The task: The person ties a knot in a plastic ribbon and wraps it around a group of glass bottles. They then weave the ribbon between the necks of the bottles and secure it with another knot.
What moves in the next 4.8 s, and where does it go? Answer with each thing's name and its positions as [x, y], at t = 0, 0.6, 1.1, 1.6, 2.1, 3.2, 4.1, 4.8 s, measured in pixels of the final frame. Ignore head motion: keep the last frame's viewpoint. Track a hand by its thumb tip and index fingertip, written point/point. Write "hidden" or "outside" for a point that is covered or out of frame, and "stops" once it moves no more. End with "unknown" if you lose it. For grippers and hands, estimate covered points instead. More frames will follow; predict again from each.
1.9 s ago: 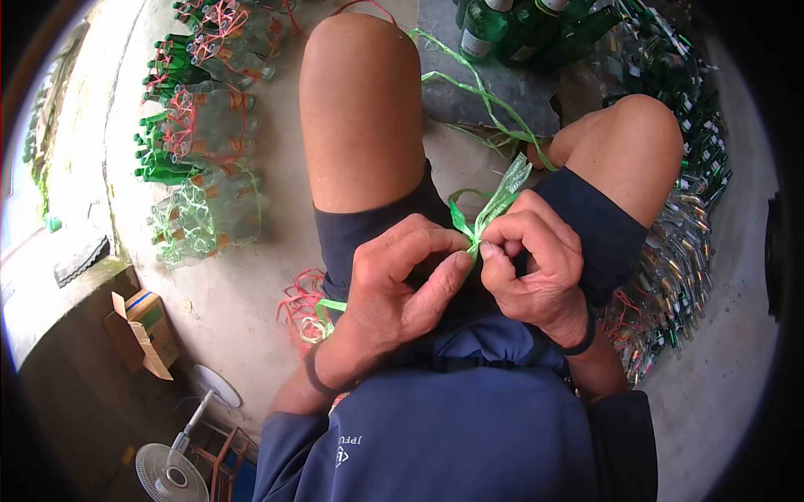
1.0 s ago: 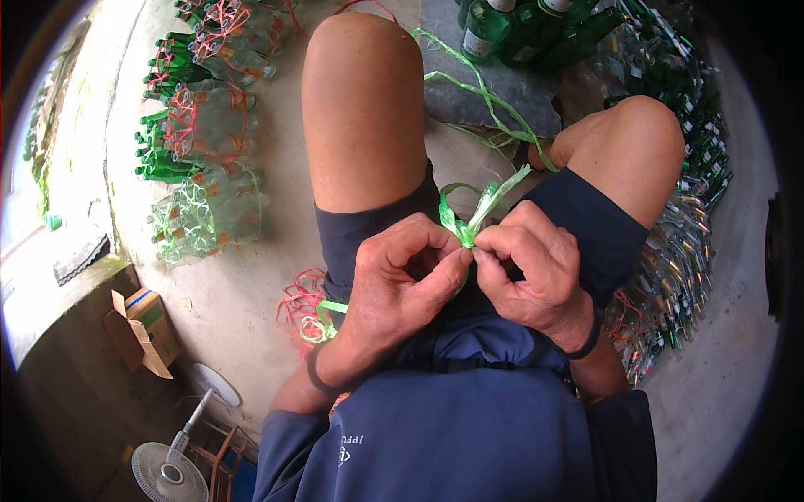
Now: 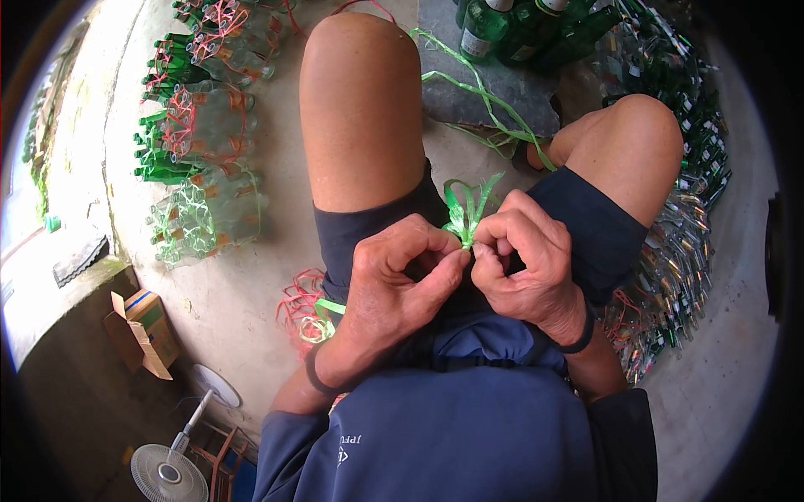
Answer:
green plastic ribbon: [467, 236] [462, 236] [458, 237] [460, 243] [457, 238] [453, 228] [438, 221] [459, 235]
left hand: [458, 259]/[453, 257] [458, 258]/[452, 255] [451, 258]/[444, 259] [451, 261]/[448, 252] [452, 257]/[449, 248] [439, 235]/[437, 238] [407, 208]/[422, 228] [437, 236]/[443, 235]
right hand: [492, 241]/[491, 237] [492, 239]/[487, 236] [486, 242]/[483, 237] [487, 245]/[481, 240] [483, 242]/[486, 240] [454, 257]/[468, 246] [496, 217]/[485, 229] [490, 197]/[471, 200]

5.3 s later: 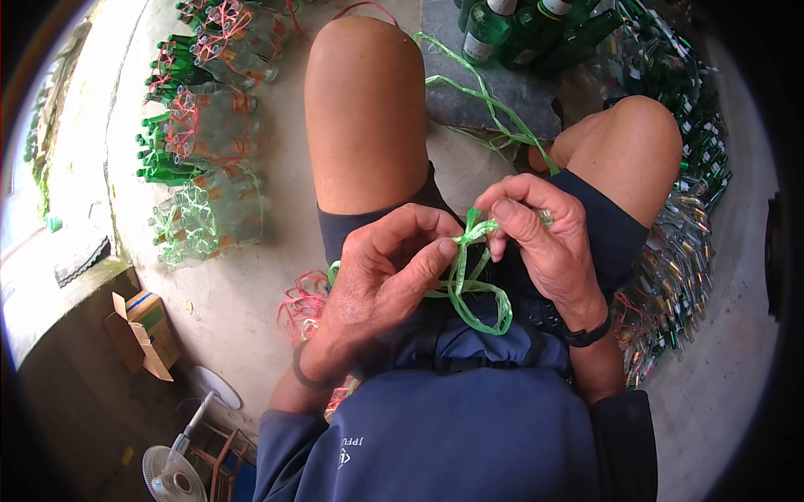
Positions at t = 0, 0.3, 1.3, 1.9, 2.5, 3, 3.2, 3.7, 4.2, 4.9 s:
green plastic ribbon: [466, 238] [468, 239] [468, 244] [460, 229] [444, 225] [450, 235] [464, 248] [469, 271] [468, 291] [471, 251]
left hand: [448, 241]/[455, 235] [450, 247]/[456, 237] [443, 245]/[452, 239] [430, 229]/[451, 233] [409, 218]/[433, 223] [413, 219]/[436, 224] [447, 236]/[447, 231] [454, 264]/[458, 272] [447, 281]/[455, 283] [443, 264]/[456, 249]
right hand: [500, 200]/[481, 206] [503, 206]/[484, 206] [482, 232]/[465, 215] [495, 228]/[474, 232] [515, 232]/[490, 227] [508, 240]/[508, 231] [500, 247]/[500, 237] [507, 231]/[509, 227] [529, 245]/[535, 247] [528, 268]/[536, 231]

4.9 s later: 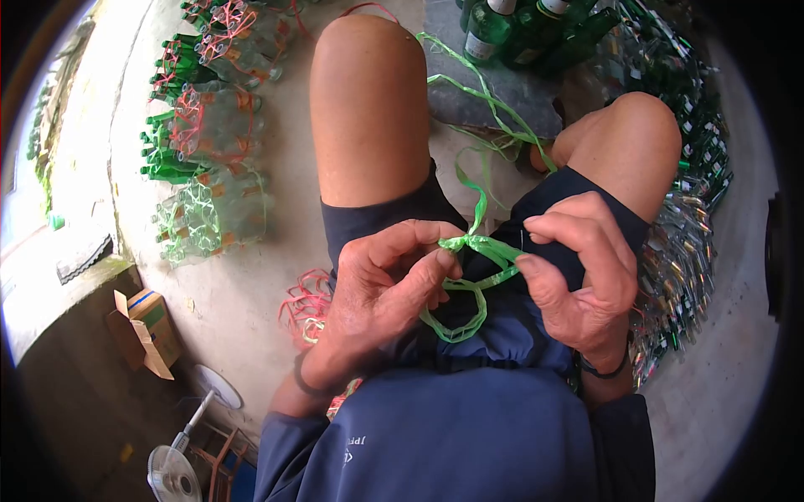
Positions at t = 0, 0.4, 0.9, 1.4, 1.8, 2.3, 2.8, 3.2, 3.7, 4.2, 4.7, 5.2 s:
green plastic ribbon: [472, 242] [473, 239] [474, 232] [481, 206] [488, 194] [488, 206] [480, 213] [480, 214] [496, 224] [491, 226] [487, 228] [498, 221]
left hand: [445, 255]/[458, 241] [452, 246]/[459, 242] [453, 241]/[456, 240] [395, 230]/[404, 247] [359, 193]/[335, 155] [493, 251]/[485, 228] [478, 237]/[482, 240] [456, 231]/[463, 237] [461, 231]/[462, 247] [455, 237]/[459, 249] [466, 242]/[468, 246] [455, 248]/[456, 253]
right hand: [528, 258]/[536, 221] [492, 247]/[496, 241] [508, 219]/[495, 245] [532, 195]/[510, 224] [540, 193]/[513, 219] [511, 216]/[499, 215] [506, 214]/[499, 220] [521, 203]/[519, 241] [544, 186]/[553, 226] [545, 177]/[557, 223] [559, 182]/[534, 213] [557, 158]/[541, 191]

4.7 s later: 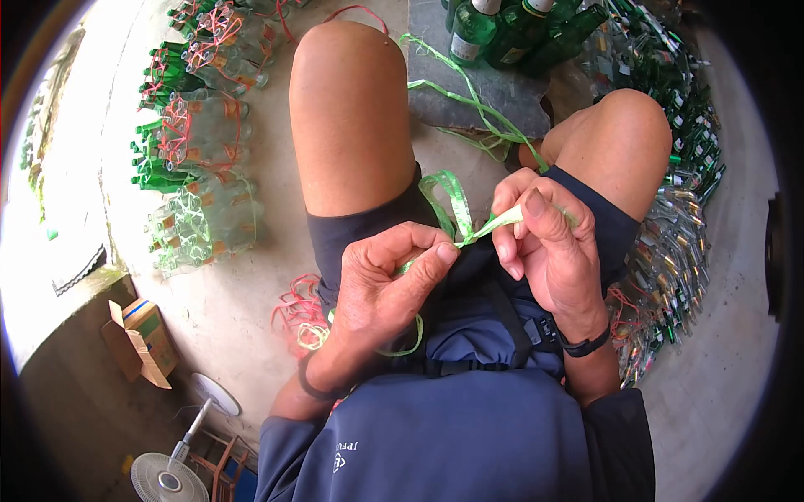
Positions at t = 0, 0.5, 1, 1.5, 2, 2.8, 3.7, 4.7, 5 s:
green plastic ribbon: [471, 236] [482, 228] [495, 224] [478, 227] [469, 231] [442, 224] [445, 234] [437, 252] [441, 262]
left hand: [450, 251]/[453, 254] [440, 257]/[442, 261] [446, 260]/[442, 246] [468, 247]/[464, 228] [451, 247]/[448, 246] [414, 219]/[420, 224] [420, 215]/[423, 213] [404, 203]/[411, 191] [421, 232]/[425, 208]
right hand: [544, 187]/[519, 220] [541, 163]/[526, 197] [554, 162]/[536, 198] [535, 179]/[510, 212] [522, 183]/[501, 217] [473, 241]/[482, 225] [471, 258]/[477, 236] [475, 274]/[482, 267] [485, 276]/[491, 269]

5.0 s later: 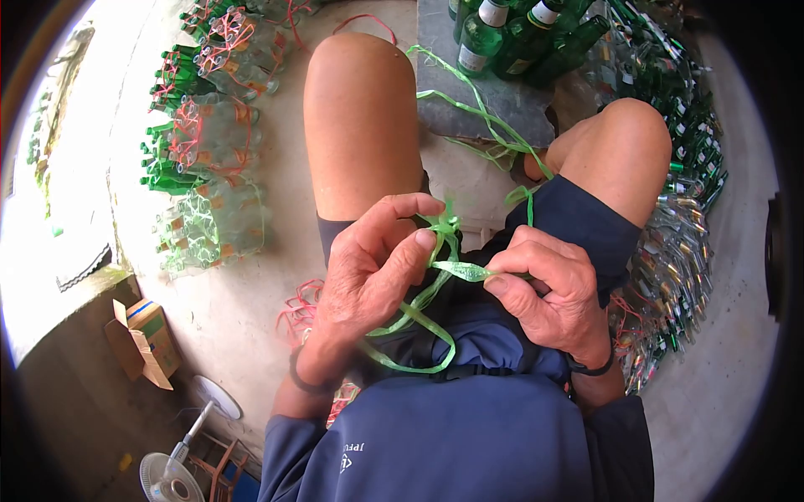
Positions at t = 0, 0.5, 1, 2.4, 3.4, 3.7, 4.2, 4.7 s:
green plastic ribbon: [450, 266] [438, 263] [408, 263] [515, 247] [603, 254] [571, 239] [627, 184] [705, 115]
left hand: [431, 237]/[435, 214] [406, 224]/[414, 221] [356, 213]/[370, 206] [381, 215]/[388, 218] [393, 177]/[409, 180] [490, 188]/[502, 180] [498, 219]/[491, 170] [455, 208]/[459, 179]
right hand: [491, 279]/[498, 272] [476, 288]/[481, 282] [480, 272]/[485, 272] [627, 203]/[603, 184] [714, 209]/[700, 201] [589, 255]/[579, 189] [722, 180]/[708, 158] unknown

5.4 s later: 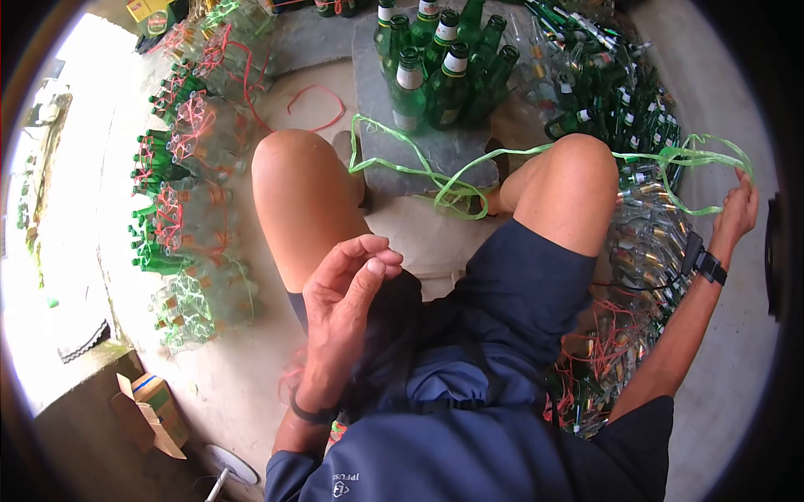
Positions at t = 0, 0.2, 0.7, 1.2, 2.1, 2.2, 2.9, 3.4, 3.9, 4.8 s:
green plastic ribbon: [666, 157] [662, 173] [637, 201] [653, 175] [561, 165] [549, 164] [539, 154] [528, 164] [528, 165] [530, 206]
left hand: [377, 261]/[384, 243] [381, 262]/[388, 244] [387, 258]/[394, 241] [460, 240]/[459, 208] [535, 187]/[526, 216] [512, 183]/[504, 210] [460, 137]/[466, 165] [453, 158]/[469, 180] [451, 164]/[466, 183] [451, 244]/[480, 247]
right hand: [743, 175]/[738, 169] [731, 179]/[727, 173] [696, 194]/[696, 190] [692, 173]/[679, 163] [619, 136]/[603, 128] [606, 139]/[593, 137] [608, 160]/[607, 168] [610, 162]/[608, 171] [609, 159]/[606, 171] [626, 150]/[619, 157]

